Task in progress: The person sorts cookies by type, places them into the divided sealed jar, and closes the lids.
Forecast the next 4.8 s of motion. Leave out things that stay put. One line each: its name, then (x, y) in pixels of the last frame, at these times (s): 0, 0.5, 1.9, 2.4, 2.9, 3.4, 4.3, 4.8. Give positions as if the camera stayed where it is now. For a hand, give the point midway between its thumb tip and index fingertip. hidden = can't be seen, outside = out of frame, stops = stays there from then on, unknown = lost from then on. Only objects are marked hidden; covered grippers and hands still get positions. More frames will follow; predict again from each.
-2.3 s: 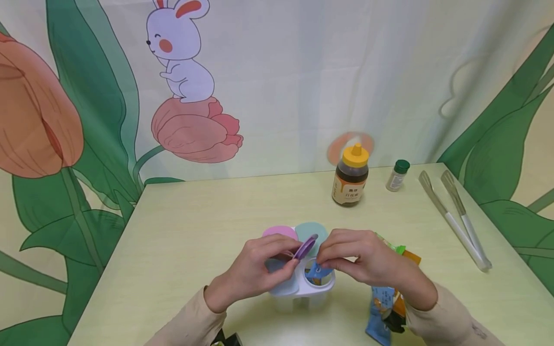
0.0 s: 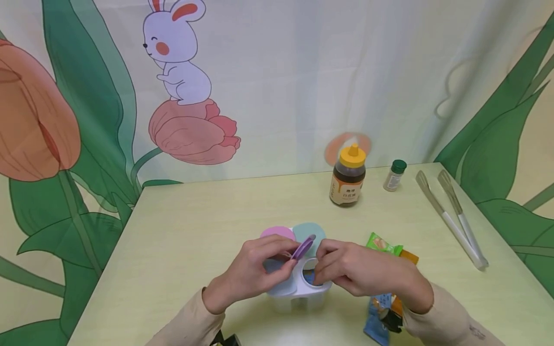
right hand: (316, 272) (319, 266) (347, 261) (353, 266) (357, 269) (359, 274) (362, 281) (362, 288)

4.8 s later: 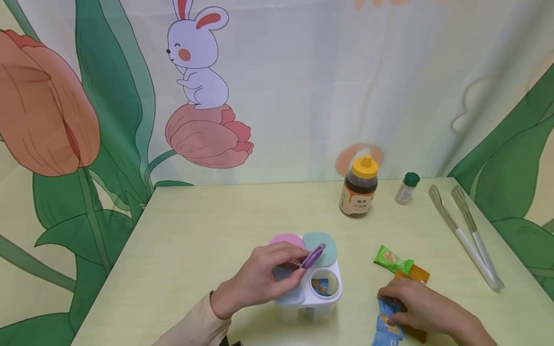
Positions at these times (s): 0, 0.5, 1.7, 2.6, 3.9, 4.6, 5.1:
blue cookie packet: (389, 311) (389, 312) (385, 310) (380, 306) (377, 293) (375, 286) (374, 281)
right hand: (372, 300) (371, 302) (366, 298) (370, 294) (366, 284) (366, 276) (366, 272)

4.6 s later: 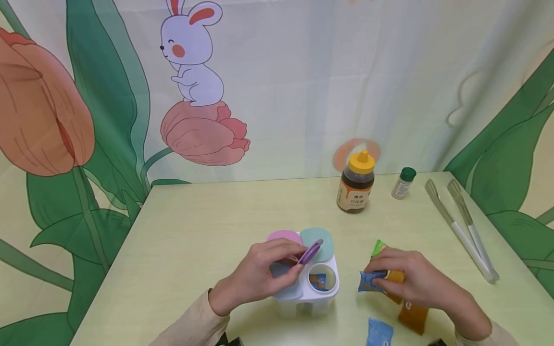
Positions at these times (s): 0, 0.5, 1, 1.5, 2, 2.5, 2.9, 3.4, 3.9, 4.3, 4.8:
blue cookie packet: (371, 281) (370, 275) (368, 271) (365, 267) (362, 263) (356, 263) (350, 262) (343, 262) (336, 264) (330, 266) (328, 267)
right hand: (363, 271) (362, 267) (361, 263) (360, 260) (357, 258) (354, 255) (349, 254) (342, 254) (335, 255) (329, 255) (327, 255)

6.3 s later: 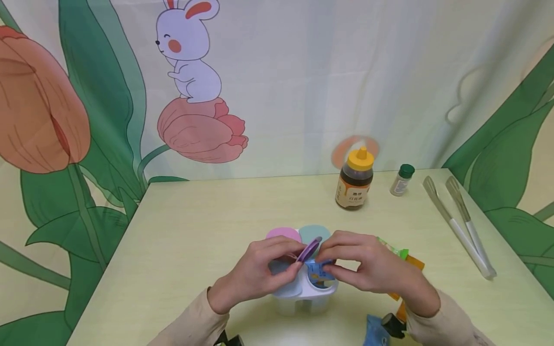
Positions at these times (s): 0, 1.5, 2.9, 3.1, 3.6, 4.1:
right hand: (319, 260) (327, 264) (346, 273) (347, 277) (348, 286) (351, 291)

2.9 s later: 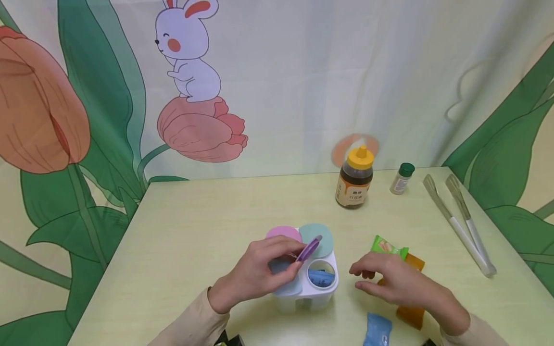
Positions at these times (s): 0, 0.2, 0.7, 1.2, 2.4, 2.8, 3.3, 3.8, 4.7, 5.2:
blue cookie packet: (378, 330) (378, 330) (378, 330) (378, 330) (376, 328) (375, 330) (374, 330) (372, 327) (367, 315) (363, 306)
right hand: (346, 272) (347, 276) (348, 284) (352, 290) (358, 311) (362, 316) (356, 314) (352, 307) (349, 298) (349, 295)

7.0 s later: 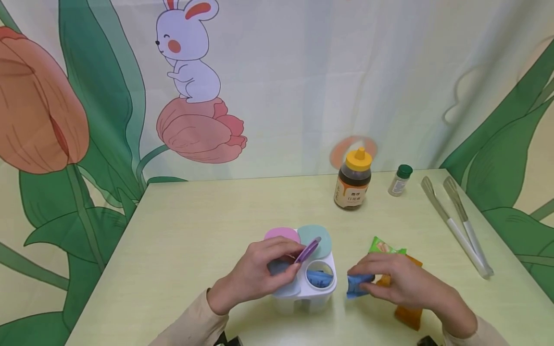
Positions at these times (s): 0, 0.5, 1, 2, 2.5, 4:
blue cookie packet: (359, 284) (360, 278) (359, 270) (355, 261) (352, 260) (338, 261)
right hand: (349, 274) (351, 265) (350, 258) (350, 253) (347, 250) (334, 249)

